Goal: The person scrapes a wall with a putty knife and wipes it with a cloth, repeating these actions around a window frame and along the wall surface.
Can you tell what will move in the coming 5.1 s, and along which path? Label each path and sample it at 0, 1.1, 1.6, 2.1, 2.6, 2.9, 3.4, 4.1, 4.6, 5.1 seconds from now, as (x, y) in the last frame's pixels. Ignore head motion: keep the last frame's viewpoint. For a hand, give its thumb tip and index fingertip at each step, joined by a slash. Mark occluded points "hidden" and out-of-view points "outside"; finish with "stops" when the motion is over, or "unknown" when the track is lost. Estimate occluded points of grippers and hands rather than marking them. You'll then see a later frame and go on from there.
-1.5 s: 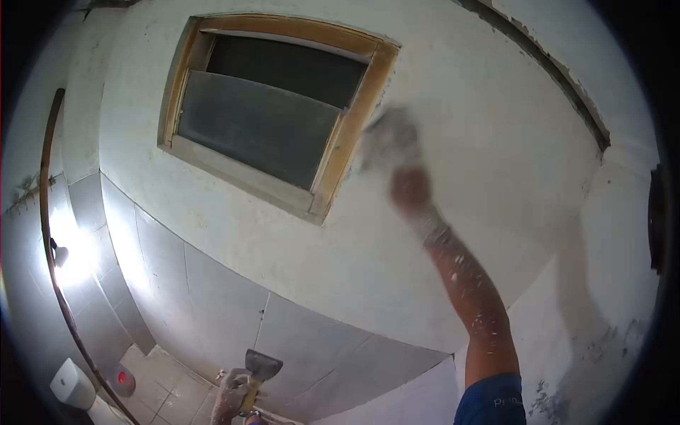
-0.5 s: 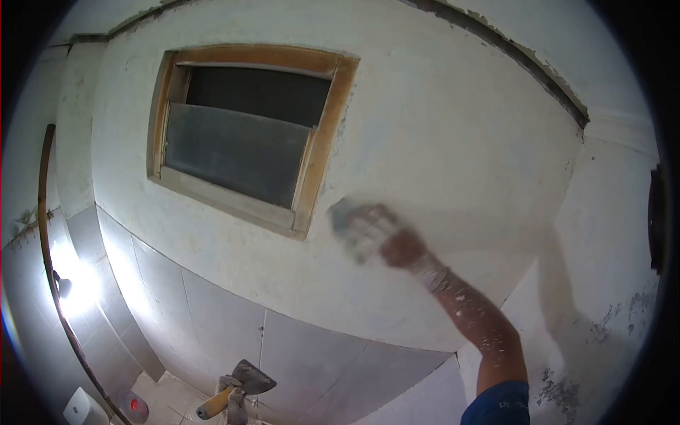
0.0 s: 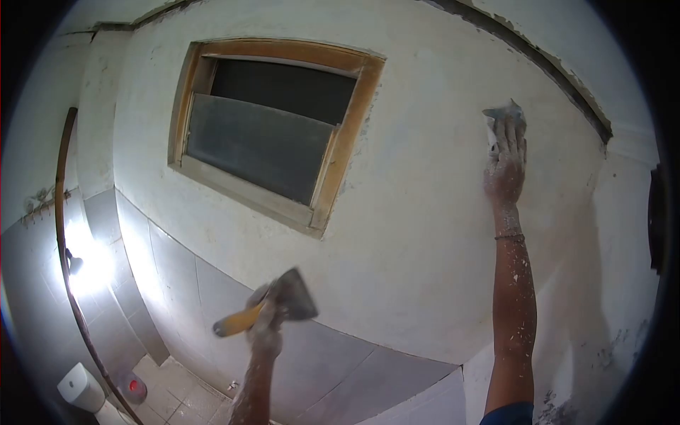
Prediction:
putty knife with yellow handle: (268, 307) (349, 220) (365, 174) (359, 216) (364, 178) (364, 169) (367, 145) (372, 139) (374, 129) (377, 137)
left hand: (267, 303)/(264, 288) (353, 208)/(346, 204) (368, 162)/(363, 154) (361, 202)/(356, 195) (365, 165)/(360, 160) (367, 152)/(359, 147) (368, 126)/(362, 120) (380, 123)/(373, 120) (381, 111)/(373, 103) (382, 115)/(375, 110)

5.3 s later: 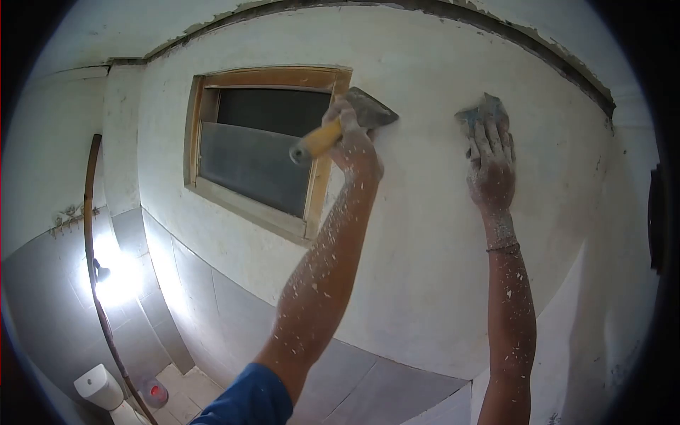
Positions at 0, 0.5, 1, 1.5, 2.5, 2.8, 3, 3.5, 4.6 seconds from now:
putty knife with yellow handle: (345, 124) (286, 185) (243, 242) (202, 303) (311, 294) (315, 289) (316, 281) (312, 295) (320, 292)
dusty blue-grey cloth: (481, 120) (372, 109) (377, 80) (326, 216) (380, 148) (381, 147) (380, 147) (380, 147) (357, 181)
left hand: (343, 111)/(336, 110) (293, 171)/(292, 161) (246, 235)/(245, 225) (201, 298)/(199, 290) (314, 292)/(305, 285) (317, 285)/(308, 278) (318, 279)/(310, 273) (315, 291)/(306, 285) (321, 284)/(309, 270)
right hand: (476, 147)/(479, 119) (380, 134)/(364, 115) (384, 129)/(364, 106) (349, 216)/(334, 195) (386, 173)/(377, 147) (388, 173)/(377, 147) (389, 174)/(377, 148) (390, 174)/(377, 148) (373, 204)/(358, 182)

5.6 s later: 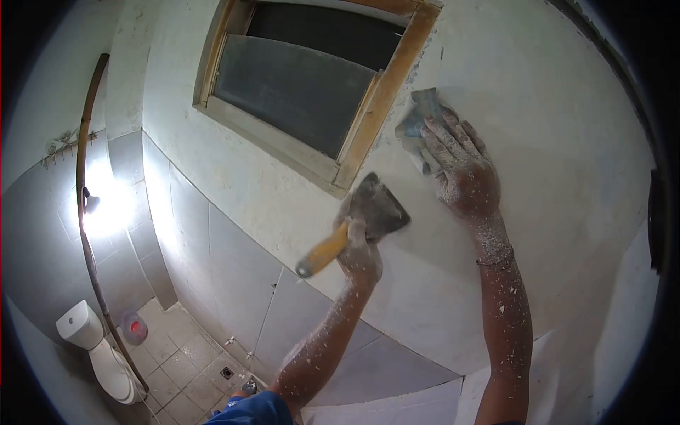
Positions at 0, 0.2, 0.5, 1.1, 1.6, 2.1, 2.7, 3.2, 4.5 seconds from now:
putty knife with yellow handle: (355, 226) (361, 231) (366, 216) (378, 220) (376, 217) (377, 218) (359, 203) (361, 154) (227, 316)
dusty blue-grey cloth: (426, 125) (445, 114) (456, 116) (459, 115) (458, 118) (457, 118) (453, 131) (454, 130) (442, 49)
left hand: (360, 216)/(347, 197) (367, 212)/(352, 193) (373, 203)/(357, 181) (386, 205)/(368, 182) (383, 204)/(364, 182) (384, 200)/(364, 178) (368, 184)/(354, 162) (371, 146)/(360, 128) (236, 314)/(234, 305)
right hand: (438, 160)/(427, 129) (450, 154)/(442, 122) (470, 147)/(463, 115) (471, 154)/(468, 115) (471, 153)/(468, 123) (470, 152)/(465, 120) (470, 164)/(462, 131) (465, 162)/(460, 131) (451, 85)/(440, 58)

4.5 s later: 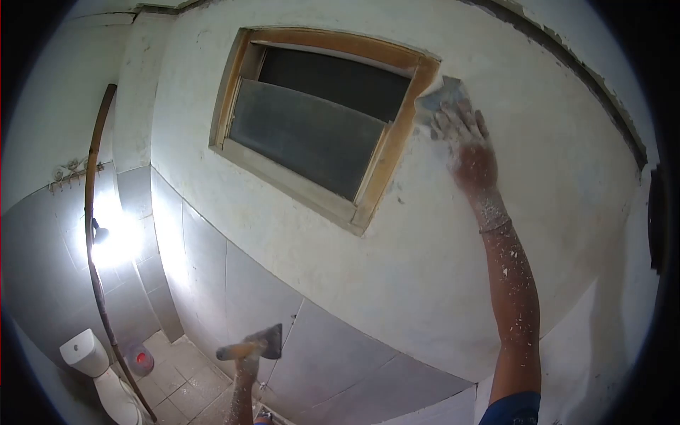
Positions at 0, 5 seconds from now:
putty knife with yellow handle: (253, 346) (310, 247)
dusty blue-grey cloth: (442, 105) (478, 276)
left hand: (263, 344)/(259, 336) (321, 249)/(311, 235)
right hand: (450, 137)/(441, 113) (489, 291)/(489, 280)

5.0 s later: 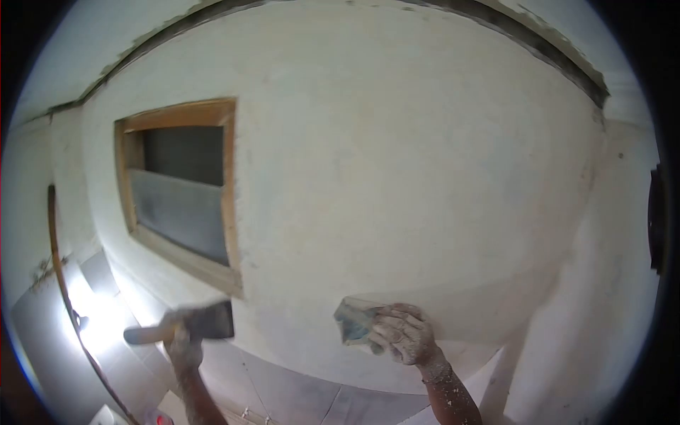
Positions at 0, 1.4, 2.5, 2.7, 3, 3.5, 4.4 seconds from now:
putty knife with yellow handle: (184, 327) (274, 257) (266, 260) (264, 259) (260, 255) (259, 253) (262, 248)
dusty blue-grey cloth: (361, 323) (398, 288) (339, 203) (331, 202) (319, 188) (320, 160) (321, 171)
left hand: (191, 328)/(185, 315) (299, 243)/(270, 213) (277, 245)/(264, 221) (274, 241)/(261, 218) (267, 236)/(259, 214) (265, 238)/(260, 215) (269, 229)/(259, 205)
right hand: (382, 335)/(376, 326) (424, 297)/(420, 274) (362, 182)/(361, 164) (353, 181)/(351, 163) (334, 164)/(331, 149) (339, 131)/(336, 104) (322, 158)/(323, 145)

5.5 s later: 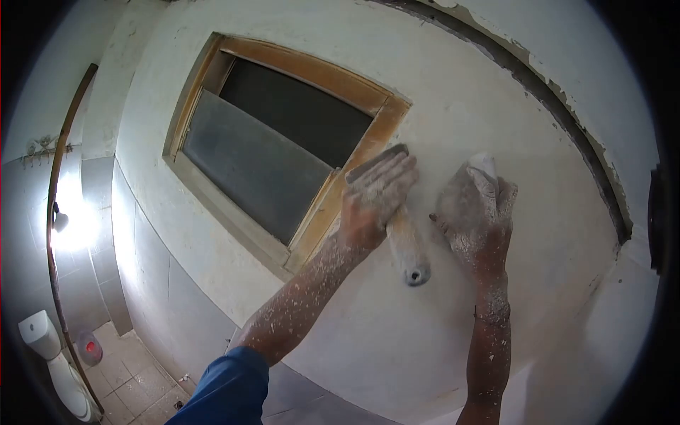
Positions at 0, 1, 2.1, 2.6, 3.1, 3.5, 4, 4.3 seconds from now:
putty knife with yellow handle: (395, 214) (390, 236) (390, 229) (389, 214) (348, 279) (266, 301) (251, 307) (235, 325)
dusty blue-grey cloth: (470, 194) (472, 203) (470, 206) (469, 207) (469, 206) (463, 209) (462, 214) (460, 218)
left hand: (401, 209)/(415, 186) (396, 218)/(408, 193) (393, 213)/(405, 189) (390, 203)/(398, 180) (362, 260)/(373, 245) (298, 283)/(292, 274) (263, 296)/(265, 287) (244, 320)/(245, 319)
right hand: (441, 213)/(476, 171) (449, 208)/(476, 181) (449, 212)/(474, 183) (448, 211)/(475, 182) (448, 208)/(473, 182) (451, 209)/(471, 187) (455, 212)/(470, 195) (457, 212)/(470, 198)

